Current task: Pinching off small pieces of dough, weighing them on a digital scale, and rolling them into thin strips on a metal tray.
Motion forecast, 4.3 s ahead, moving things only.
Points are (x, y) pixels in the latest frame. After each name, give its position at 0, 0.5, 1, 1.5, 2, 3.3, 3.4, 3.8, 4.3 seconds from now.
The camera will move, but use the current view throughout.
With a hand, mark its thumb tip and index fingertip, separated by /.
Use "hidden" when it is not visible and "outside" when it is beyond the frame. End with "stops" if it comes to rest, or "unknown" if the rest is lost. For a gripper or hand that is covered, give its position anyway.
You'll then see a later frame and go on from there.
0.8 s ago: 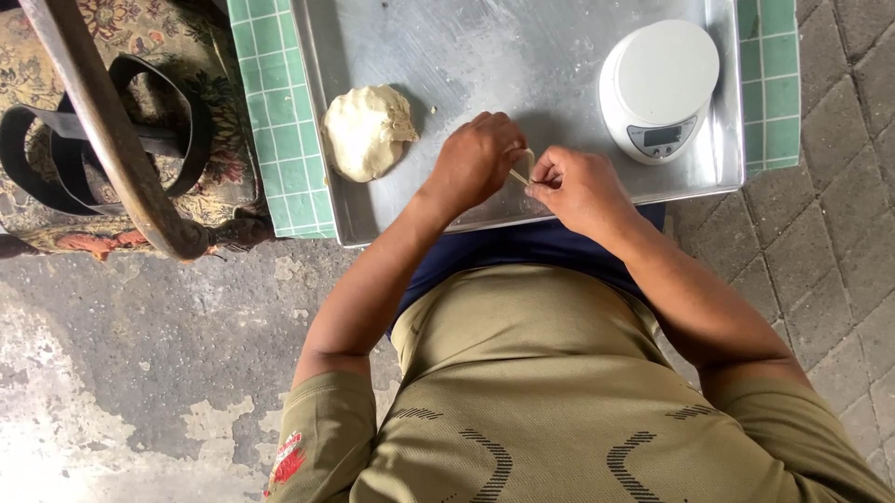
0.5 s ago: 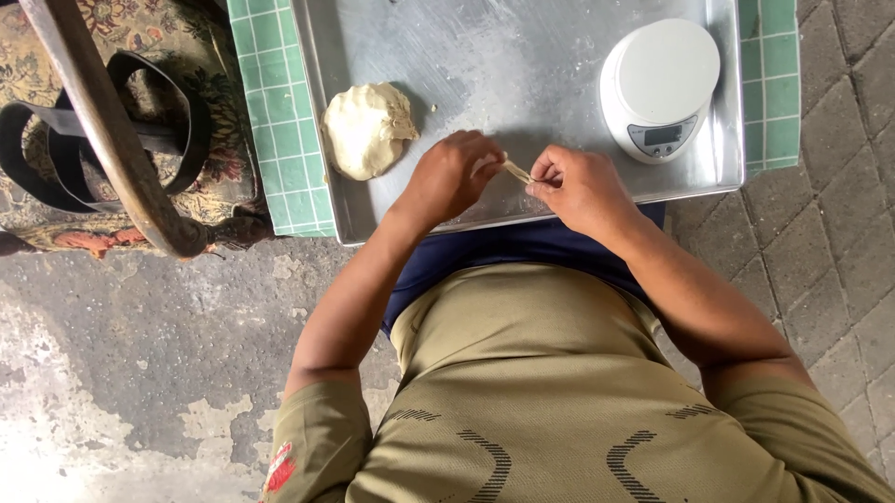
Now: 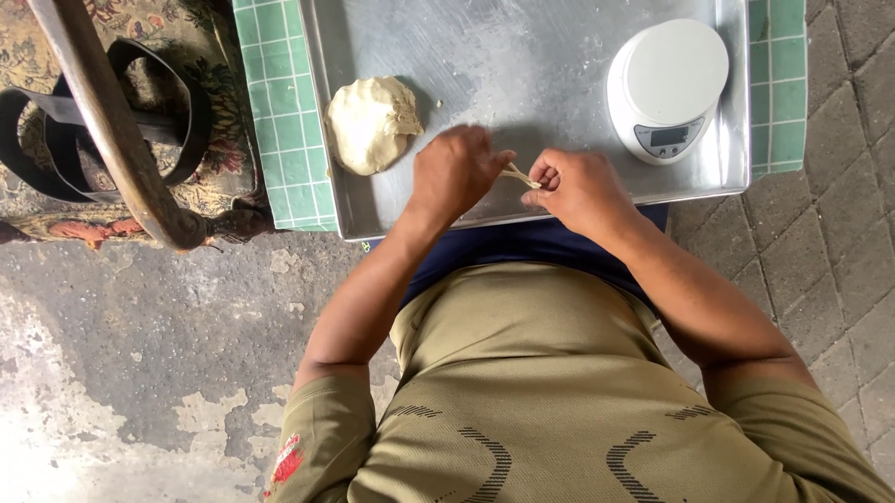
thin strip of dough: (517, 173) (513, 175) (510, 179) (510, 179) (514, 160) (513, 167) (513, 167) (509, 178) (501, 182)
left hand: (507, 161)/(484, 154) (490, 183)/(493, 176) (490, 187)/(486, 181) (497, 188)/(489, 186) (495, 172)/(493, 173) (494, 185)/(493, 174) (495, 185)/(492, 181) (496, 188)/(494, 186) (492, 186)/(499, 177)
right hand: (526, 198)/(533, 180) (533, 183)/(531, 178) (531, 177)/(530, 171) (530, 172)/(536, 177) (534, 158)/(540, 156) (533, 170)/(529, 158) (533, 171)/(529, 161) (526, 182)/(528, 175) (515, 184)/(520, 174)

